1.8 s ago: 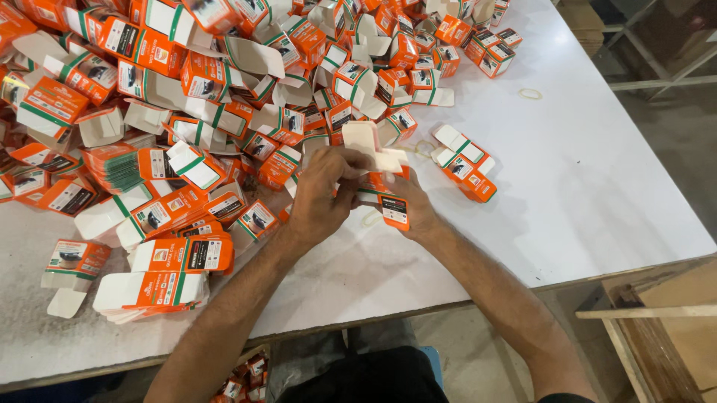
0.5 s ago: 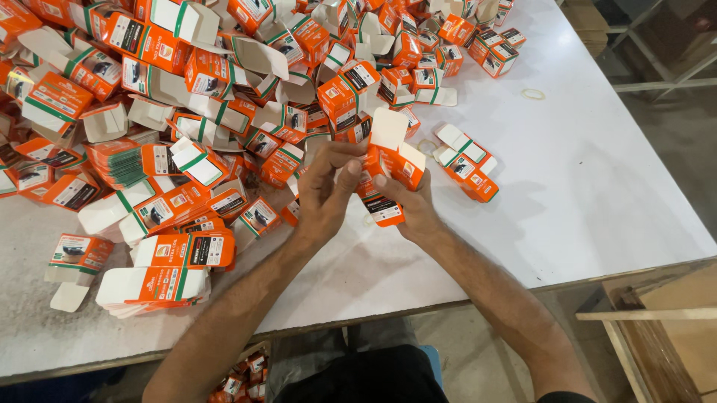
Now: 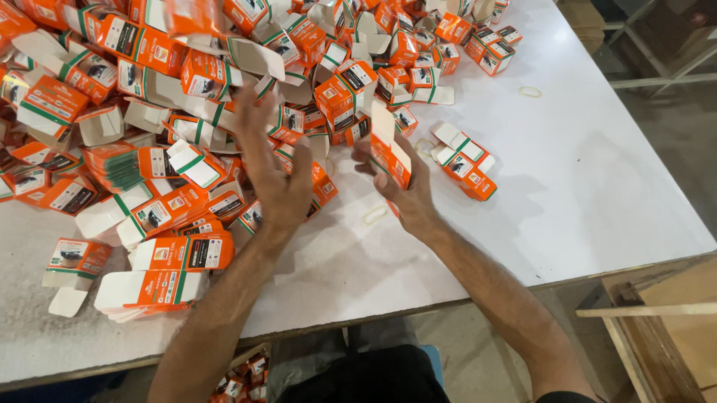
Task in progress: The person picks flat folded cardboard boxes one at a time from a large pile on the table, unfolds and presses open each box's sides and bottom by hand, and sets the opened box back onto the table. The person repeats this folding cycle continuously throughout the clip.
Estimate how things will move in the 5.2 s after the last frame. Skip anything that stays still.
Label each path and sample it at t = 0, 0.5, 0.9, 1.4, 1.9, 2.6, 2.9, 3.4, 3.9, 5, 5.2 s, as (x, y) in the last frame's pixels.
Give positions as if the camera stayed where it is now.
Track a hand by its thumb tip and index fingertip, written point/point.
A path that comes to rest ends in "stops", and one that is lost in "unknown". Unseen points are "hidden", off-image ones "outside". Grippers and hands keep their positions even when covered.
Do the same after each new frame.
stack of flat orange cartons: (464, 161) (464, 161) (464, 161) (464, 161) (464, 161) (425, 150) (386, 157) (415, 144) (391, 191) (398, 165) (381, 169)
orange carton with green stripe: (197, 16) (49, 104) stops
orange carton with green stripe: (389, 151) (373, 171) (372, 165) (375, 180) (379, 171) hidden hidden hidden hidden hidden hidden
left hand: (302, 143)/(274, 106) (351, 167)/(347, 148) (361, 166)/(368, 172) (358, 169)/(359, 158) (370, 174)/(358, 172) (373, 172)/(369, 156) (377, 178)/(375, 164) (382, 181)/(385, 187) (317, 141)/(319, 148) (386, 179)/(380, 165) (390, 184)/(342, 136)
right hand: (380, 175)/(369, 134) (389, 176)/(361, 168) (366, 185)/(369, 147) (377, 177)/(371, 145) (366, 182)/(379, 142) (434, 131)/(405, 131) (375, 184)/(362, 151) (434, 140)/(394, 119) (409, 213)/(368, 194) (364, 205)/(366, 156) (359, 196)/(363, 174)

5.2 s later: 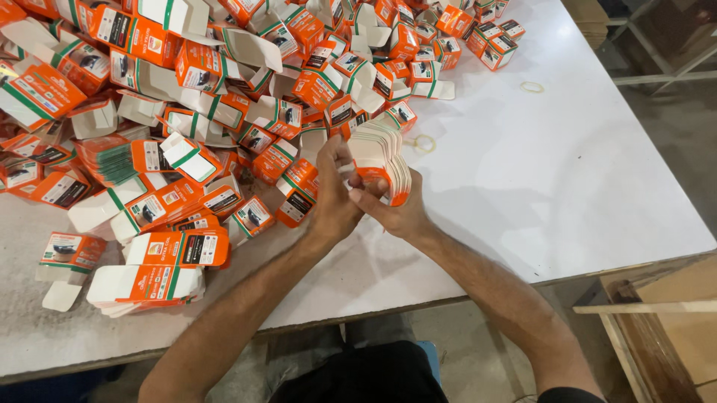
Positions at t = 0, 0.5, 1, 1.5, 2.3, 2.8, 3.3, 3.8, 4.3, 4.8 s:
stack of flat orange cartons: (380, 165) (385, 153) (405, 140) (402, 141) (403, 144) (395, 147) (391, 154) (391, 151) (400, 144) (404, 144)
orange carton with green stripe: hidden hidden (370, 165) (375, 185) (41, 129) (55, 150) stops
orange carton with green stripe: hidden hidden hidden hidden hidden (379, 170) (359, 163) (357, 182) (380, 191) outside
left hand: (389, 180)/(341, 131) (359, 179)/(364, 167) (360, 162)/(360, 157) (361, 162)/(362, 150) (291, 133)/(259, 95) (355, 157)/(349, 151) (351, 140)/(348, 170) (347, 155)/(350, 140) (354, 164)/(364, 166) (315, 137)/(289, 95)
right hand: (357, 191)/(361, 170) (375, 175)/(361, 147) (369, 179)/(370, 145) (377, 178)/(371, 145) (378, 177)/(374, 135) (383, 166)/(360, 157) (356, 189)/(362, 147) (359, 194)/(360, 158) (383, 167)/(370, 150) (374, 172)/(375, 130)

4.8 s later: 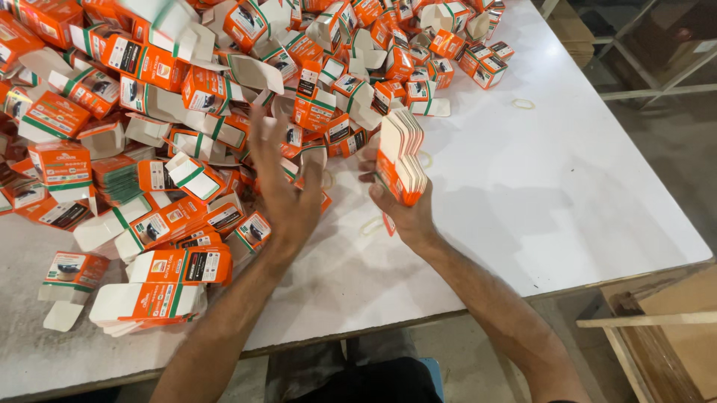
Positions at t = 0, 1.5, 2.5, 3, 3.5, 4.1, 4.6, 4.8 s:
stack of flat orange cartons: (401, 160) (398, 158) (384, 170) (405, 160) (399, 165) (399, 166) (388, 174) (399, 163)
orange carton with green stripe: hidden hidden (374, 194) (369, 183) (368, 190) (371, 180) hidden hidden
left hand: (315, 155)/(290, 116) (354, 178)/(352, 170) (369, 191)/(365, 182) (356, 186)/(345, 168) (347, 175)/(350, 162) (369, 185)/(354, 179) (366, 186)/(364, 171) (358, 179)/(348, 177)
right hand: (372, 187)/(373, 148) (378, 196)/(370, 163) (374, 189)/(358, 177) (369, 196)/(374, 159) (360, 207)/(366, 166) (364, 198)/(377, 158) (375, 191)/(360, 177) (390, 183)/(359, 170)

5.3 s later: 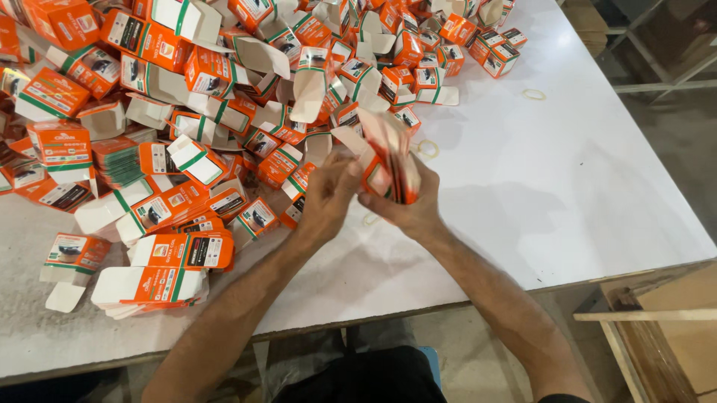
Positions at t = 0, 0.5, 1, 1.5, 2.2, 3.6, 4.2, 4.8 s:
stack of flat orange cartons: (398, 157) (400, 146) (397, 153) (397, 158) (391, 163) (403, 165) (394, 169) (418, 145)
orange carton with green stripe: (369, 166) (379, 191) (375, 168) (269, 72) (263, 192) stops
orange carton with green stripe: hidden hidden hidden (378, 175) (362, 168) hidden hidden hidden
orange carton with green stripe: hidden hidden hidden hidden hidden (375, 159) (381, 180) (375, 164)
left hand: (364, 163)/(366, 176) (359, 169)/(358, 159) (362, 164)/(351, 165) (360, 172)/(359, 163) (347, 153)/(361, 156) (353, 155)/(341, 124) (366, 171)/(360, 155) (360, 162)/(349, 156)
right hand: (364, 193)/(374, 147) (383, 181)/(376, 152) (368, 188)/(382, 144) (383, 186)/(365, 154) (362, 202)/(381, 143) (382, 185)/(367, 148) (378, 193)/(364, 160) (380, 182)/(388, 133)

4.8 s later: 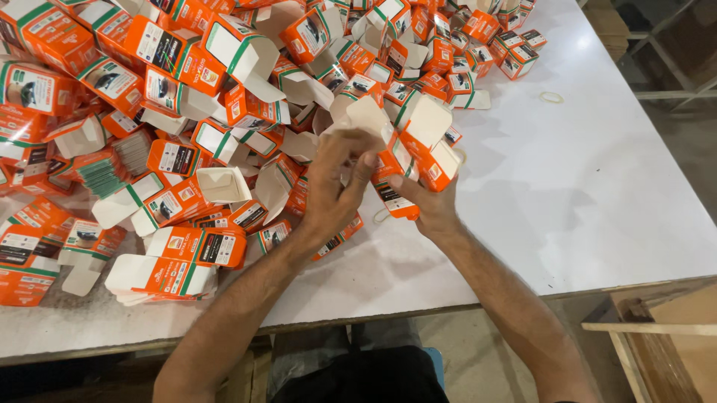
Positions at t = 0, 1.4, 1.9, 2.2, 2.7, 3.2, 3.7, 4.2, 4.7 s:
stack of flat orange cartons: (430, 146) (438, 159) (355, 124) (414, 46) (341, 238) (237, 184) (384, 180) (401, 159) (399, 154)
orange carton with green stripe: hidden hidden hidden hidden hidden hidden hidden (391, 173) (373, 172)
large pile of opened orange cartons: (247, 110) (247, 110) (263, 79) (262, 75) (238, 92) (233, 78) (242, 79) stops
thick stack of flat orange cartons: (177, 264) (177, 264) (177, 264) (177, 264) (177, 265) (151, 230) (136, 239) stops
left hand: (371, 160)/(361, 154) (292, 95)/(236, 20) (346, 46)/outside unknown
right hand: (391, 181)/(401, 132) (397, 175)/(422, 130) (318, 139)/(335, 80) (351, 28)/outside (351, 264)/(339, 203) (251, 207)/(243, 146) (391, 160)/(356, 158) (393, 157)/(369, 152) (366, 175)/(370, 151)

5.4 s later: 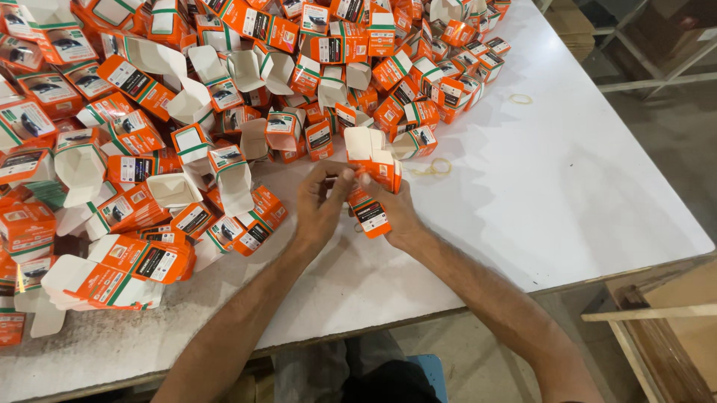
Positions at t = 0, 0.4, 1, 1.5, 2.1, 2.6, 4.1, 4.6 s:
stack of flat orange cartons: (375, 162) (382, 166) (377, 173) (382, 165) (380, 164) (384, 171) (387, 161) (390, 162)
orange carton with green stripe: (365, 205) (344, 166) (212, 49) stops
orange carton with green stripe: hidden hidden (373, 195) (360, 179) (363, 205) (341, 161) (323, 119) (323, 119)
left hand: (356, 166)/(359, 162) (333, 154)/(324, 155) (359, 175)/(350, 168) (350, 161)/(355, 173) (346, 164)/(348, 163) (328, 158)/(314, 152) (360, 172)/(359, 158) (361, 180)/(362, 175)
right hand: (361, 170)/(351, 171) (340, 196)/(369, 137) (366, 165)/(340, 169) (344, 184)/(347, 159) (356, 183)/(349, 162) (340, 198)/(369, 138) (361, 177)/(359, 154) (363, 174)/(363, 153)

